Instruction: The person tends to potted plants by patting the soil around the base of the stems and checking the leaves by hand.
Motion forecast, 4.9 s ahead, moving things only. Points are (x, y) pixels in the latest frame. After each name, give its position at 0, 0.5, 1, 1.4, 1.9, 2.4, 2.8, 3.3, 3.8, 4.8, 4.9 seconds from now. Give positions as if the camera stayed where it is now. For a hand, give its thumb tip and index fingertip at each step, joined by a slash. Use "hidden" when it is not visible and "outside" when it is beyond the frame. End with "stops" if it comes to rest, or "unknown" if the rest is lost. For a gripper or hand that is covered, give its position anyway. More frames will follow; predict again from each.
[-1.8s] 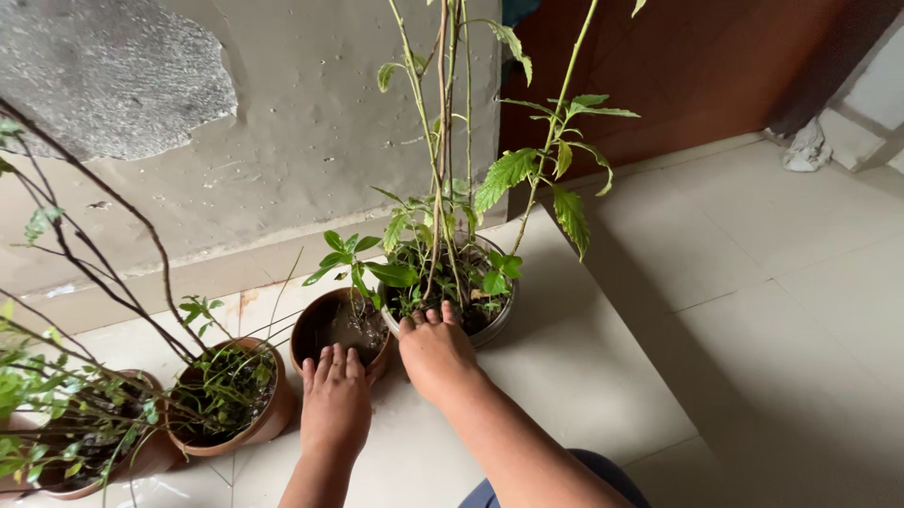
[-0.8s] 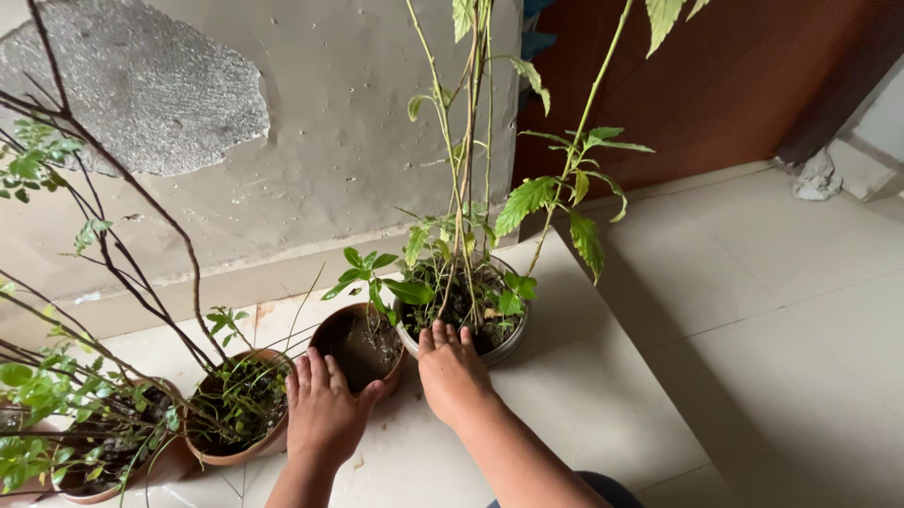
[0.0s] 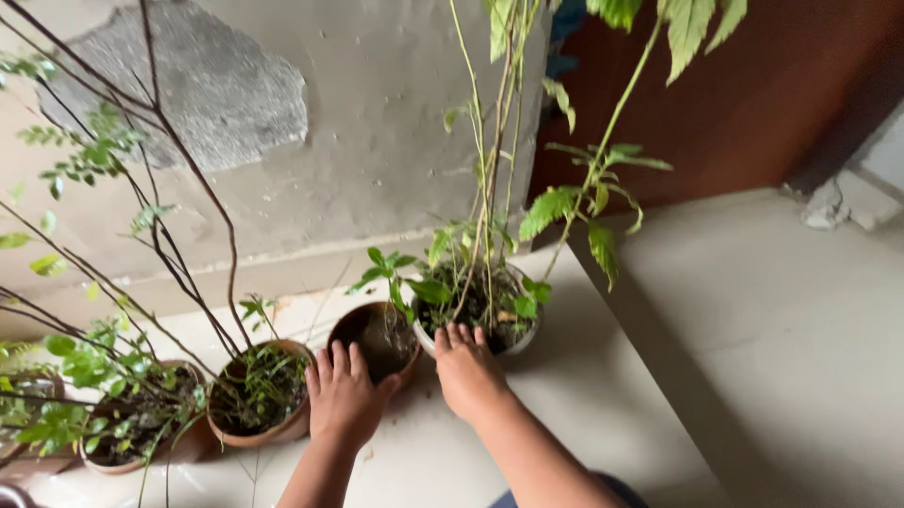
left hand: (394, 376)/(347, 341) (390, 382)/(395, 358) (376, 388)/(365, 354) (366, 389)/(358, 362) (367, 399)/(361, 367) (322, 420)/(308, 378) (319, 421)/(309, 387) (265, 436)/(211, 422) (269, 437)/(223, 421) (299, 429)/(233, 411) (299, 425)/(237, 403)
right hand: (449, 362)/(442, 330) (450, 359)/(444, 335) (424, 366)/(418, 345) (388, 393)/(379, 377) (390, 390)/(386, 390) (396, 387)/(385, 371) (400, 379)/(395, 383) (371, 395)/(348, 374) (384, 391)/(346, 379) (394, 386)/(393, 363) (390, 388)/(387, 354)

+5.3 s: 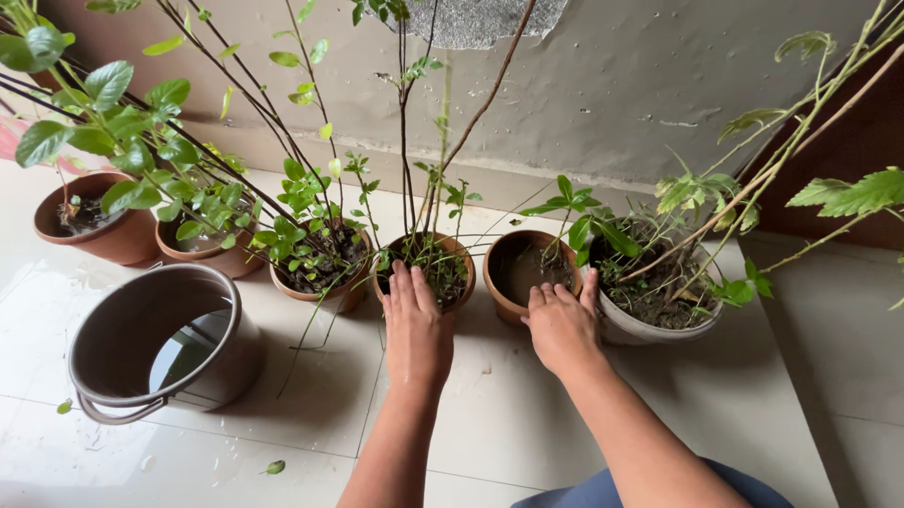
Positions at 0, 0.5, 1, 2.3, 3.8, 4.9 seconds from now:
left hand: (441, 314)/(410, 267) (441, 318)/(438, 321) (448, 323)/(447, 296) (415, 311)/(411, 307) (428, 330)/(407, 294) (435, 324)/(399, 285)
right hand: (528, 316)/(539, 289) (518, 314)/(524, 282) (519, 310)/(514, 305) (436, 316)/(436, 319) (450, 330)/(445, 326) (454, 326)/(449, 327)

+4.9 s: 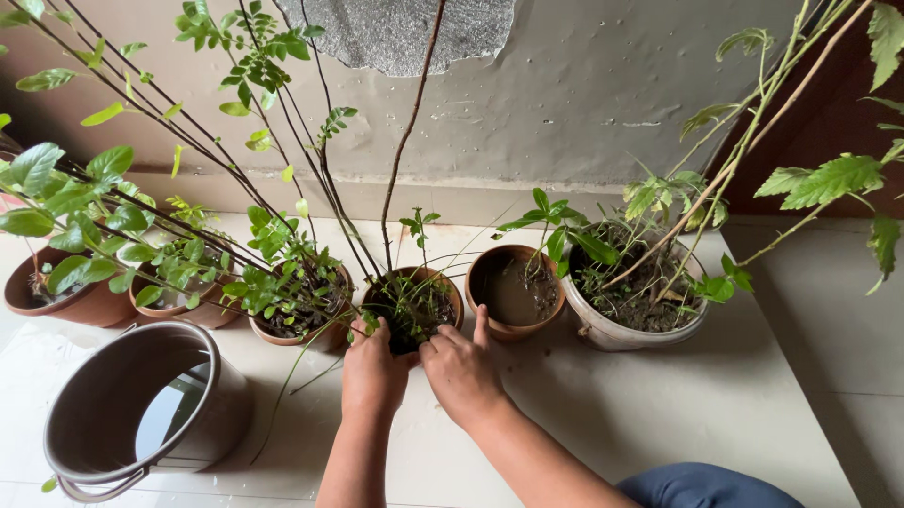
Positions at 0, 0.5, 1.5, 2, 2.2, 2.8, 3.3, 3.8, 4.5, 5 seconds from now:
left hand: (417, 354)/(377, 317) (418, 357)/(378, 318) (382, 371)/(396, 330) (391, 370)/(399, 356) (380, 364)/(379, 363) (391, 367)/(386, 350) (386, 371)/(388, 362) (389, 373)/(390, 364) (393, 371)/(401, 364) (371, 365)/(376, 362)
right hand: (436, 354)/(432, 355) (428, 352)/(429, 350) (422, 354)/(420, 356) (424, 355)/(424, 363) (421, 359)/(413, 358) (417, 365)/(415, 364) (409, 365)/(407, 362) (415, 369)/(411, 364) (430, 369)/(411, 362) (431, 360)/(411, 350)

